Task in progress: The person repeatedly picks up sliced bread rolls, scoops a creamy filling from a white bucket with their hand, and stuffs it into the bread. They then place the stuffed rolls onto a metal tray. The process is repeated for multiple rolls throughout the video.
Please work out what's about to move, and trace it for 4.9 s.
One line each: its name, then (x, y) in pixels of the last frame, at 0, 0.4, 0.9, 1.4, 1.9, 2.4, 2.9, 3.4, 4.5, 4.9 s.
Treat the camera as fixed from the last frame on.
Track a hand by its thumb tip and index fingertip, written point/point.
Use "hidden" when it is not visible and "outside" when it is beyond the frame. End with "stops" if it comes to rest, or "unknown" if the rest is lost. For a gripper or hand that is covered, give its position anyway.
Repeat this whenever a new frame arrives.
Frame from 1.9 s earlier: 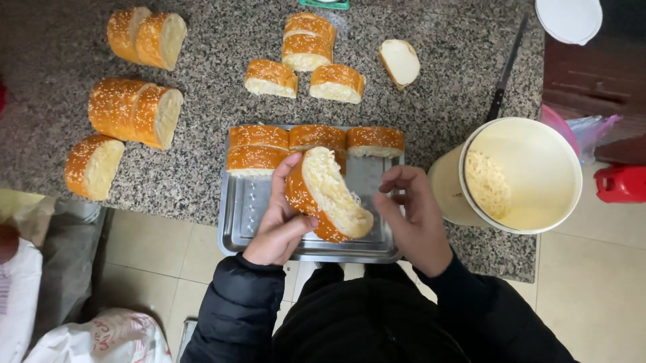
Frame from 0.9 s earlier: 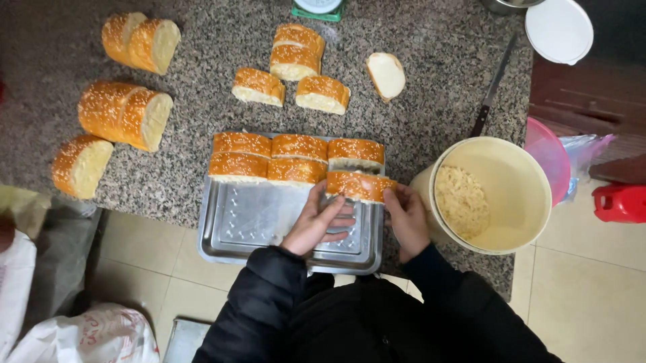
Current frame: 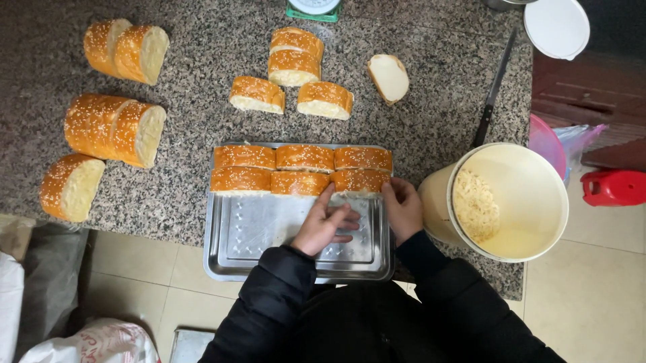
sesame bread slice: (140, 134) (140, 134) (140, 134) (140, 134) (137, 122) (175, 157) (442, 206) (513, 195) stops
left hand: (349, 205)/(332, 187) (303, 217)/(305, 202) (312, 189)/(283, 162) (133, 165)/(140, 183) (125, 122)/(125, 139) (145, 157)/(133, 131) (456, 255)/(410, 154) (509, 230)/(527, 178) (510, 225)/(523, 171) (490, 209)/(504, 138)
right hand: (383, 182)/(390, 179) (384, 184)/(393, 181) (386, 185)/(399, 181) (343, 179)/(345, 177) (349, 183)/(347, 180) (326, 198)/(327, 179) (452, 260)/(489, 173) (619, 197)/(612, 184) (618, 198)/(602, 192) (564, 215)/(574, 198)

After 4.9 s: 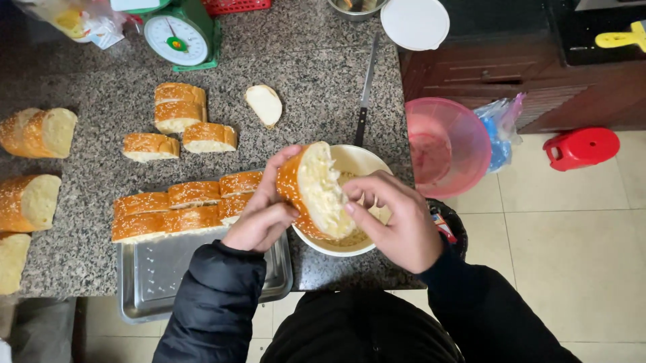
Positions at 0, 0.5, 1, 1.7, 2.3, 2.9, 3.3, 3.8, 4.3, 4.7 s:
sesame bread slice: (313, 192) (295, 199) (293, 202) (290, 197) (368, 192) (362, 189) (363, 190) (359, 196) (317, 193) (314, 197)
left hand: (294, 212)/(298, 145) (269, 219)/(275, 152) (268, 223)/(271, 157) (266, 222)/(256, 148) (343, 251)/(322, 146) (356, 220)/(372, 172) (348, 215)/(369, 180) (361, 206)/(361, 189) (302, 217)/(295, 150) (295, 219)/(286, 153)
right hand: (347, 204)/(344, 188) (346, 212)/(343, 197) (341, 213)/(337, 212) (330, 238)/(346, 182) (399, 193)/(379, 153) (436, 162)/(434, 155) (443, 166)/(437, 163) (432, 167)/(423, 163) (373, 188)/(368, 168) (361, 196)/(357, 193)

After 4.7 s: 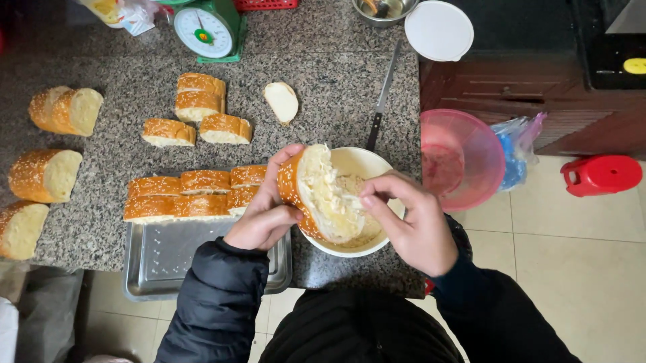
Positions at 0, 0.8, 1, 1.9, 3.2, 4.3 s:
sesame bread slice: (319, 195) (319, 214) (322, 218) (237, 247) (55, 258) (159, 231)
left hand: (299, 214)/(296, 149) (296, 232)/(300, 164) (302, 235)/(304, 166) (224, 269)/(199, 208) (60, 277)/(40, 232) (131, 248)/(134, 235)
right hand: (365, 197)/(361, 194) (348, 198)/(349, 185) (350, 195)/(347, 194) (322, 212)/(319, 199) (34, 290)/(49, 254) (190, 231)/(215, 230)

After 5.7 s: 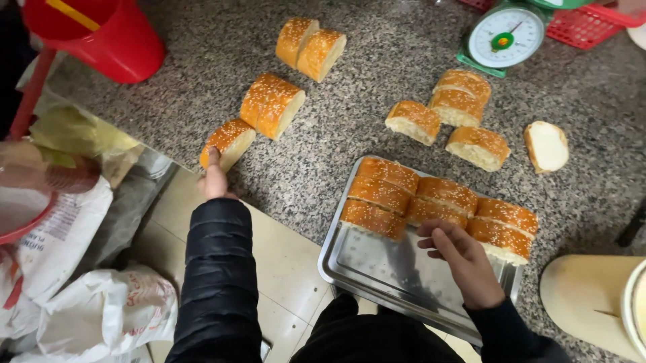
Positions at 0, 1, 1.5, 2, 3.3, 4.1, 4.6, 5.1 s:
sesame bread slice: (228, 144) (462, 248) outside (642, 312) outside outside outside outside
left hand: (212, 147)/(210, 170) (426, 232)/(405, 201) outside (603, 331)/(645, 301) outside outside outside (621, 345)/outside
right hand: (438, 233)/(422, 229) (479, 303)/(503, 238) outside outside outside outside outside outside

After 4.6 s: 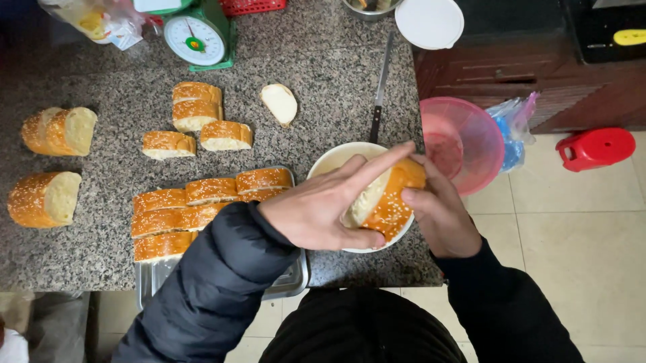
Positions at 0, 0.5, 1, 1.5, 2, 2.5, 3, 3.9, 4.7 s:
sesame bread slice: (387, 199) (383, 203) (375, 196) (378, 202) (368, 188) (335, 190) (318, 194) (315, 208) (250, 245)
left hand: (384, 245)/(411, 145) (376, 231)/(390, 193) (369, 226)/(377, 190) (367, 228)/(383, 190) (363, 213)/(376, 168) (298, 208)/(308, 145) (285, 213)/(291, 150) (290, 227)/(292, 166) (220, 271)/(213, 210)
right hand: (405, 195)/(398, 156) (458, 168)/(455, 161) (468, 175)/(464, 170) (448, 173)/(445, 172) (452, 167)/(448, 168) (377, 197)/(369, 184) (381, 195)/(374, 192) (358, 242)/(340, 230) (334, 192)/(331, 192)

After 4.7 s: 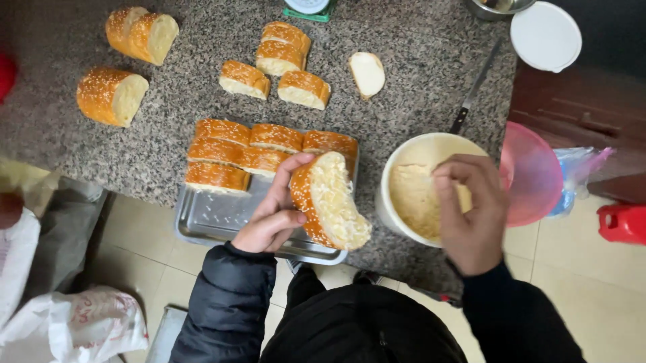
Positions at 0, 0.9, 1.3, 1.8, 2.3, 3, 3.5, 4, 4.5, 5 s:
sesame bread slice: (329, 201) (272, 203) (279, 190) stops
sesame bread slice: (122, 99) (122, 99) (122, 99) (122, 99) (122, 99) (121, 96) (104, 76) (215, 139) (465, 140) (409, 105)
white plastic bucket: (436, 190) (436, 190) (436, 190) (436, 190) (436, 190) (436, 190) (436, 190) (436, 190) (436, 190) (469, 196)
left hand: (293, 216)/(299, 156) (249, 210)/(239, 191) (252, 208)/(244, 184) (246, 207)/(239, 182) (175, 182)/(181, 164) (108, 97)/(128, 120) (114, 76)/(90, 92) (197, 122)/(192, 108) (454, 182)/(423, 77) (379, 130)/(344, 60)
right hand: (443, 175)/(437, 174) (294, 210)/(307, 206) (300, 191)/(313, 193) (294, 190)/(307, 192) (298, 190)/(312, 192) (316, 173)/(323, 161) (326, 180)/(330, 171) (267, 195)/(299, 131) (488, 203)/(515, 163) (512, 212)/(516, 182)

